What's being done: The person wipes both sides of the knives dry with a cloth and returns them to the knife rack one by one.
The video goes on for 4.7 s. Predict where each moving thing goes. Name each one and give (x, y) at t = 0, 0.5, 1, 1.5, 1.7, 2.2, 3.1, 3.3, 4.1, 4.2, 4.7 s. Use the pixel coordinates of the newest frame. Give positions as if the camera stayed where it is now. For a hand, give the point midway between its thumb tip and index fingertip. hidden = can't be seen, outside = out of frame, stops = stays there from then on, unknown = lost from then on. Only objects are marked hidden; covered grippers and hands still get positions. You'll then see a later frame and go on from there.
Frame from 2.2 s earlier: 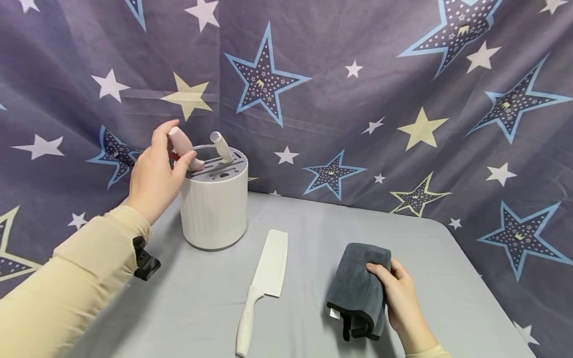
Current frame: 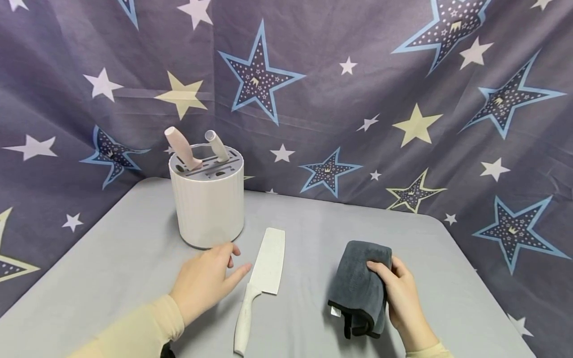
white cleaver knife: (264, 278) (264, 278) (264, 279) (259, 273) (255, 267) (252, 265) (275, 271) (279, 271) (300, 261) stops
dark gray cloth: (361, 286) (359, 288) (359, 287) (359, 283) (358, 281) (356, 278) (341, 270) (337, 267) (314, 258) (313, 259) (308, 259)
left hand: (238, 260) (245, 287) (240, 305) (235, 292) (228, 284) (228, 278) (252, 283) (257, 280) (276, 273) stops
right hand: (362, 256) (359, 258) (358, 257) (357, 254) (356, 252) (353, 251) (337, 249) (331, 248) (296, 252) (292, 255) (286, 264)

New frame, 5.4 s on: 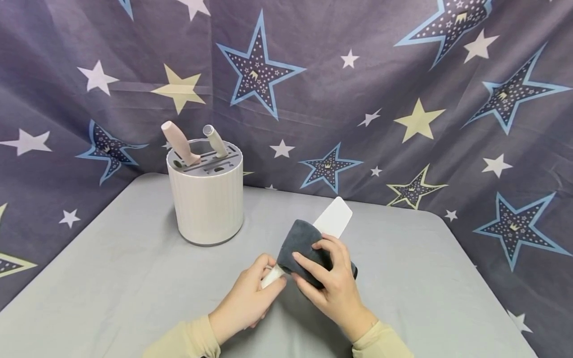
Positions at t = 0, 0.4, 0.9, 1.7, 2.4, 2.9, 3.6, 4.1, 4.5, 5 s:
white cleaver knife: (301, 256) (301, 255) (301, 258) (301, 264) (300, 268) (300, 268) (301, 269) (299, 266) (298, 261) (295, 258)
dark gray cloth: (309, 255) (314, 253) (321, 245) (336, 235) (348, 229) (360, 224) (362, 226) (351, 229) (340, 233) (330, 240)
left hand: (278, 273) (279, 275) (276, 276) (274, 281) (271, 285) (274, 287) (275, 287) (274, 285) (272, 281) (271, 277)
right hand: (287, 264) (294, 258) (301, 248) (317, 235) (332, 224) (346, 214) (351, 216) (338, 221) (325, 229) (312, 239)

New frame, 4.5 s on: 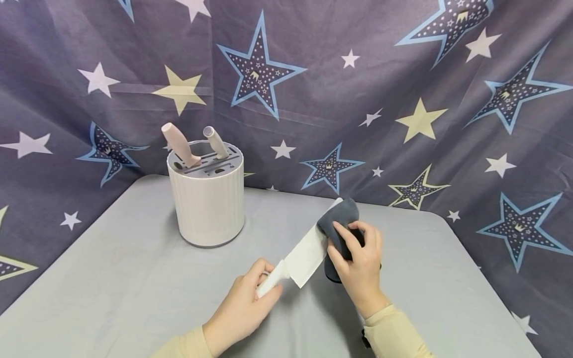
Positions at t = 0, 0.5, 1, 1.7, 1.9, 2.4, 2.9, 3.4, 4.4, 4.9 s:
white cleaver knife: (299, 263) (296, 259) (293, 253) (291, 247) (290, 246) (291, 248) (293, 255) (293, 259) (297, 264) (301, 259)
dark gray cloth: (342, 234) (331, 242) (314, 250) (298, 259) (295, 262) (301, 257) (315, 246) (327, 239) (354, 237) (355, 241)
left hand: (274, 282) (272, 279) (271, 272) (267, 268) (267, 268) (267, 271) (269, 276) (267, 280) stops
right hand: (326, 230) (313, 240) (296, 251) (281, 259) (278, 261) (285, 254) (300, 243) (313, 233) (355, 211) (359, 213)

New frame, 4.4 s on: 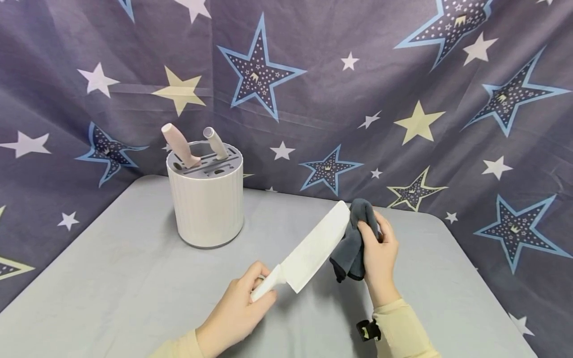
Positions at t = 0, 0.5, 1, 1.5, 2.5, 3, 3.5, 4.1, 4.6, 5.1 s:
white cleaver knife: (298, 266) (301, 262) (306, 264) (307, 269) (308, 258) (310, 249) (310, 240) (313, 242) stops
dark gray cloth: (355, 240) (355, 243) hidden hidden (329, 246) (320, 250) (313, 253) (319, 253) (325, 251) (324, 252)
left hand: (267, 288) (270, 285) (277, 285) (280, 287) (280, 281) (282, 272) (281, 264) stops

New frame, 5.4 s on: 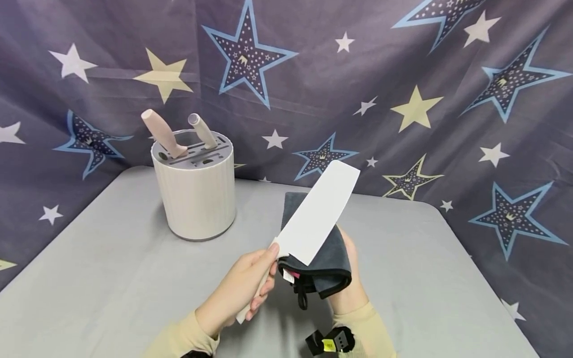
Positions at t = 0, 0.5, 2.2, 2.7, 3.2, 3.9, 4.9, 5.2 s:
white cleaver knife: (304, 236) (311, 244) (307, 245) (301, 236) (294, 228) (271, 211) (282, 219) (282, 219)
dark gray cloth: (316, 248) (328, 242) hidden (313, 244) (302, 254) (299, 254) (291, 260) (290, 262)
left hand: (272, 259) (274, 265) (272, 266) (269, 259) (264, 252) (247, 241) (273, 253) (274, 254)

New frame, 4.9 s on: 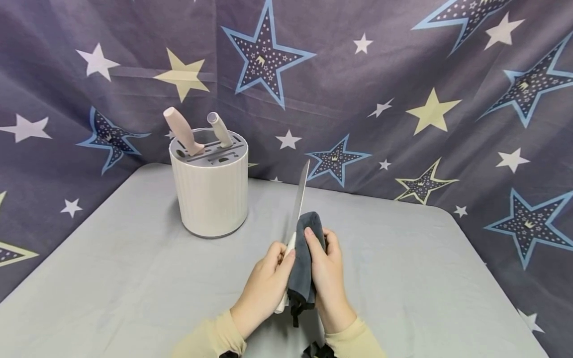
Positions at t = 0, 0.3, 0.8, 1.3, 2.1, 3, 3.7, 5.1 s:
white cleaver knife: (296, 219) (296, 219) (291, 214) (278, 203) (269, 197) (286, 209) (301, 218) (298, 220)
dark gray cloth: (304, 261) (303, 262) (297, 266) (284, 279) (271, 291) (289, 277) (308, 265) (324, 250)
left hand: (287, 253) (287, 253) (282, 249) (269, 237) (262, 230) (278, 246) (294, 260) (279, 242)
right hand: (301, 228) (299, 229) (293, 235) (281, 244) (272, 251) (288, 241) (303, 234) (334, 220)

